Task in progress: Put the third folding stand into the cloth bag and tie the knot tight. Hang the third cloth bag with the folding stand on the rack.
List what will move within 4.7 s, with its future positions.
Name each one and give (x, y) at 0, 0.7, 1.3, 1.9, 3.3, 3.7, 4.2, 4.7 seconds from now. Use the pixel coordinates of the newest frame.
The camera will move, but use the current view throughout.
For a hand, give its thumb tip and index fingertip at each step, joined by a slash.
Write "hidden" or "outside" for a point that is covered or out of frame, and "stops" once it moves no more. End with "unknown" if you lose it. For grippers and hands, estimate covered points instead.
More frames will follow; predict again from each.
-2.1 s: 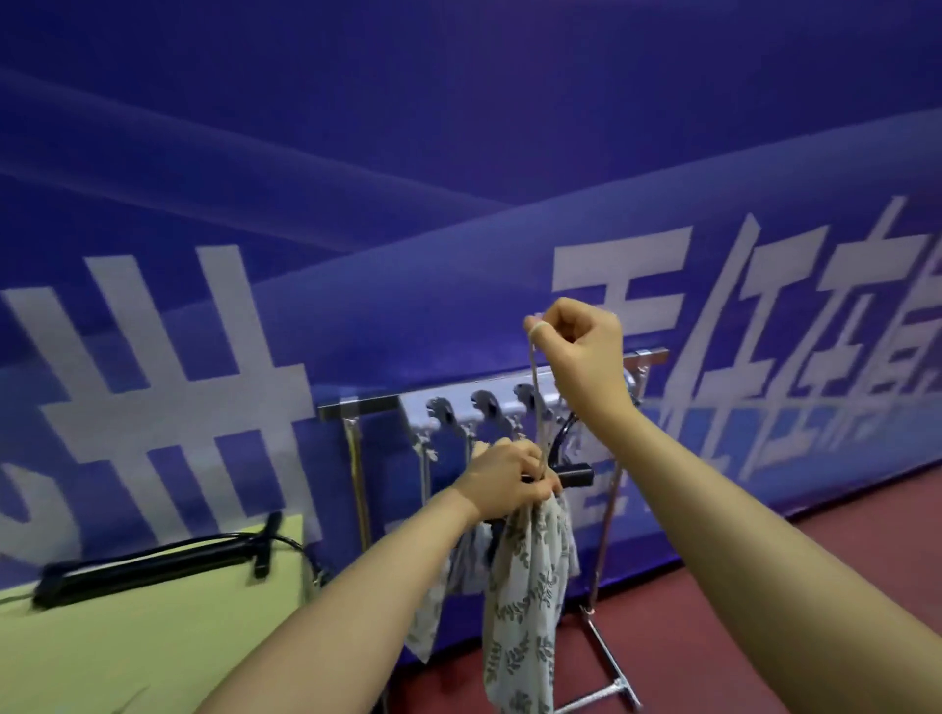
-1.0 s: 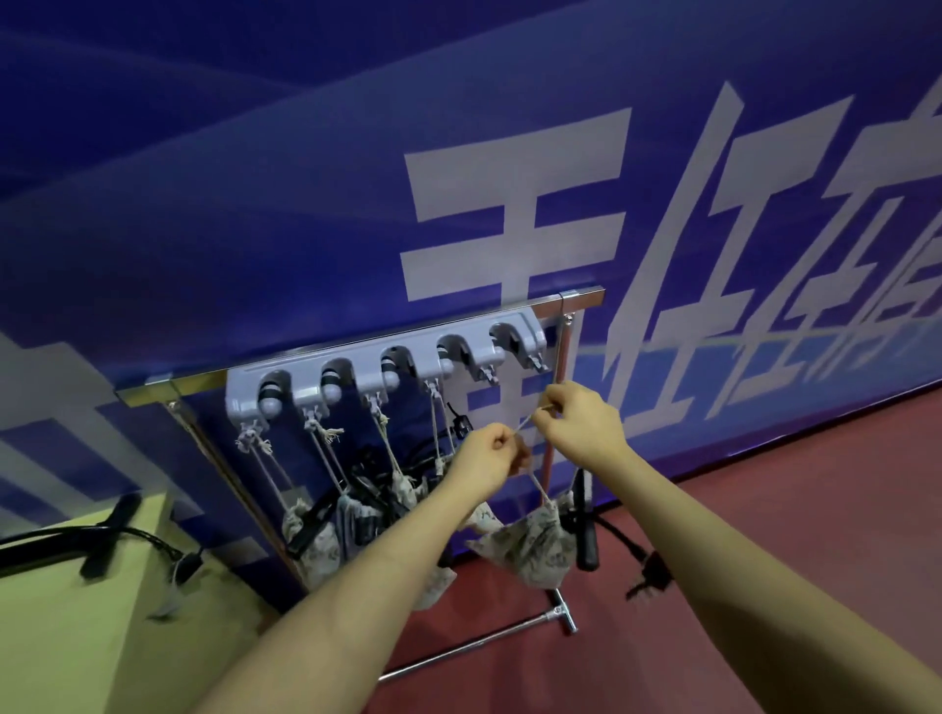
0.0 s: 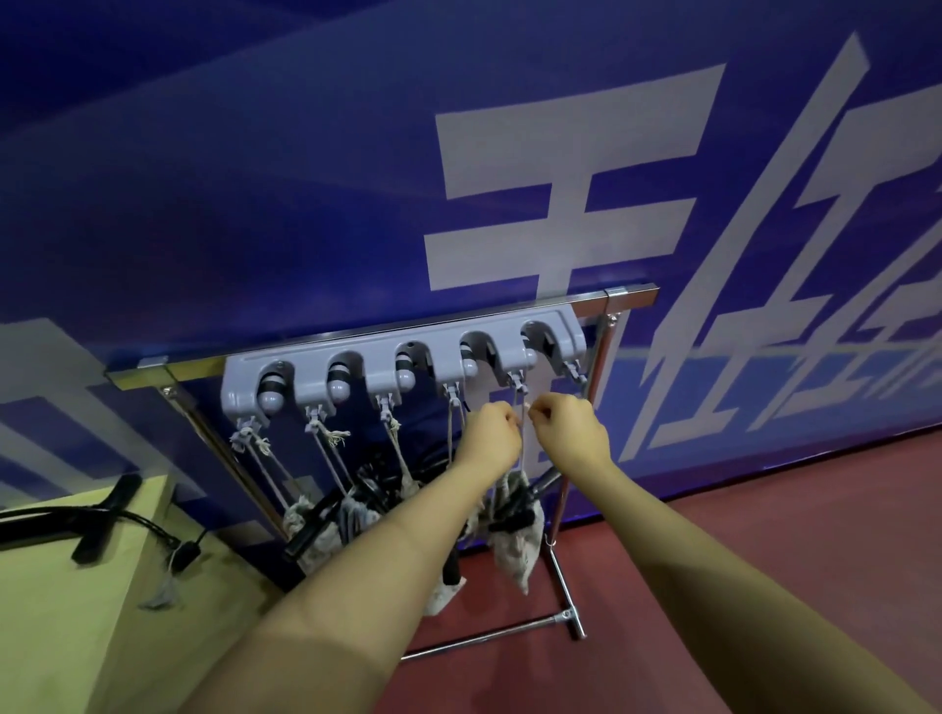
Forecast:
white leaf-print cloth bag with a black pump inside: (515, 536) (449, 535) hidden hidden hidden hidden hidden hidden
left hand: (504, 422)/(519, 431) (202, 502)/(217, 510) outside outside outside outside outside outside
right hand: (541, 405)/(538, 421) (268, 491)/(259, 494) outside outside outside outside outside outside

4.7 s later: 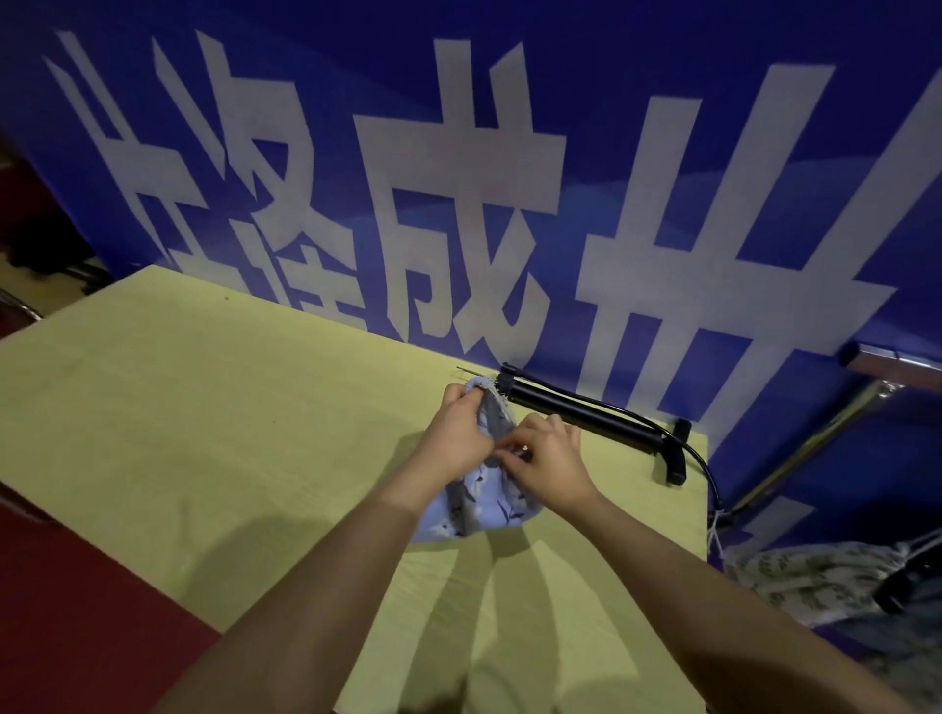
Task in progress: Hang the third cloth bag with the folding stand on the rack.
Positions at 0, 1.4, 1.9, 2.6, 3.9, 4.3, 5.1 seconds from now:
blue floral drawstring bag: (474, 493) (477, 503) (492, 499) (496, 490) (463, 529) (461, 519) (445, 515)
black T-handled pump with folding foot stand: (592, 417) (597, 411) (620, 444) (622, 490) (610, 431) (568, 395) (499, 323)
left hand: (485, 430)/(482, 394) (486, 396)/(484, 388) (515, 424)/(539, 380) (498, 402)/(509, 401) (493, 474)/(477, 440) (471, 446)/(456, 425) (466, 427)/(447, 422)
right hand: (496, 441)/(498, 443) (570, 411)/(575, 390) (583, 435)/(584, 389) (584, 492)/(573, 451) (531, 445)/(518, 433) (511, 436)/(511, 423) (484, 473)/(474, 425)

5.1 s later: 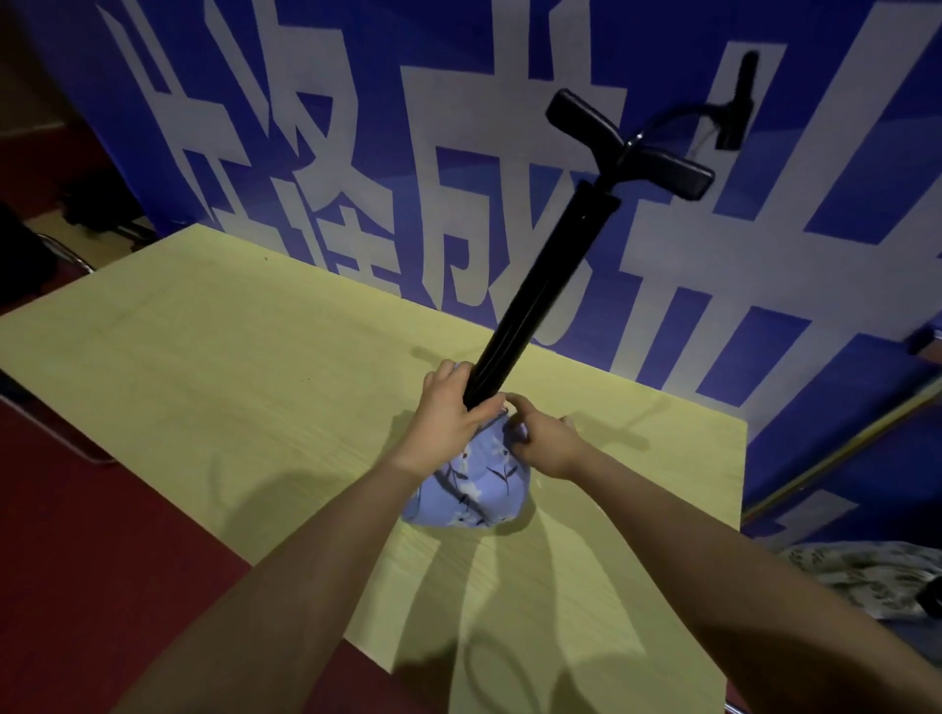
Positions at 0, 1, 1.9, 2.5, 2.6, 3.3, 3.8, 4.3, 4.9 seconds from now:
blue floral drawstring bag: (471, 480) (494, 448) (536, 450) (531, 451) (530, 440) (541, 440) (549, 508) (555, 502) (587, 507)
black T-handled pump with folding foot stand: (542, 287) (577, 288) (606, 305) (586, 349) (602, 341) (586, 323) (565, 392) (554, 389) (598, 392)
left hand: (501, 392)/(482, 385) (508, 391)/(488, 370) (536, 405)/(519, 370) (524, 343)/(514, 295) (488, 342)/(481, 291) (500, 271)/(501, 189) (526, 349)/(551, 290) (517, 347)/(535, 297) (626, 341)/(590, 305)
right hand: (514, 440)/(507, 392) (567, 388)/(556, 364) (554, 325)/(571, 308) (545, 373)/(566, 369) (555, 358)/(579, 356) (559, 367)/(579, 358) (553, 422)/(579, 433) (630, 391)/(614, 374) (709, 331)/(692, 315)

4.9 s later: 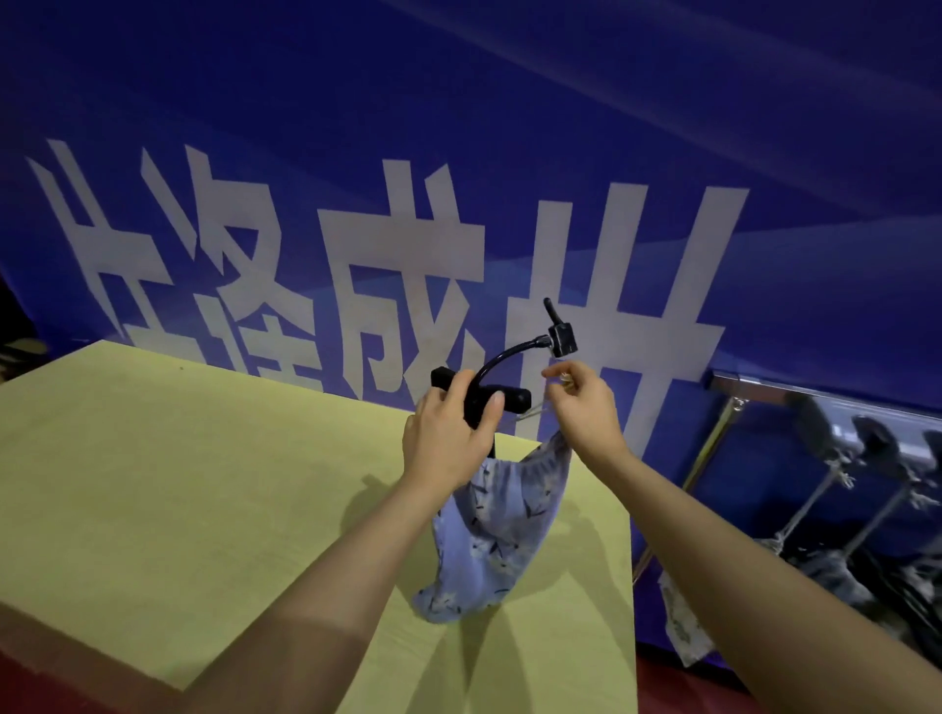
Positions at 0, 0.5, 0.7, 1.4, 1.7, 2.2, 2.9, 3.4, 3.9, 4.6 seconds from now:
blue floral drawstring bag: (490, 530) (492, 531) (489, 531) (486, 524) (492, 528) (529, 530) outside outside outside outside
black T-handled pump with folding foot stand: (486, 434) (494, 440) (493, 440) (498, 387) (499, 385) (533, 378) outside outside outside outside
left hand: (497, 392)/(472, 371) (526, 375)/(492, 383) (521, 373)/(496, 368) (536, 390)/(558, 361) (578, 396)/(558, 384) (580, 394)/(584, 370) outside outside outside outside
right hand: (555, 381)/(544, 371) (568, 345)/(551, 347) (560, 366)/(548, 329) (593, 243)/(577, 290) (595, 241)/(583, 283) (658, 219)/(643, 265) outside outside outside outside

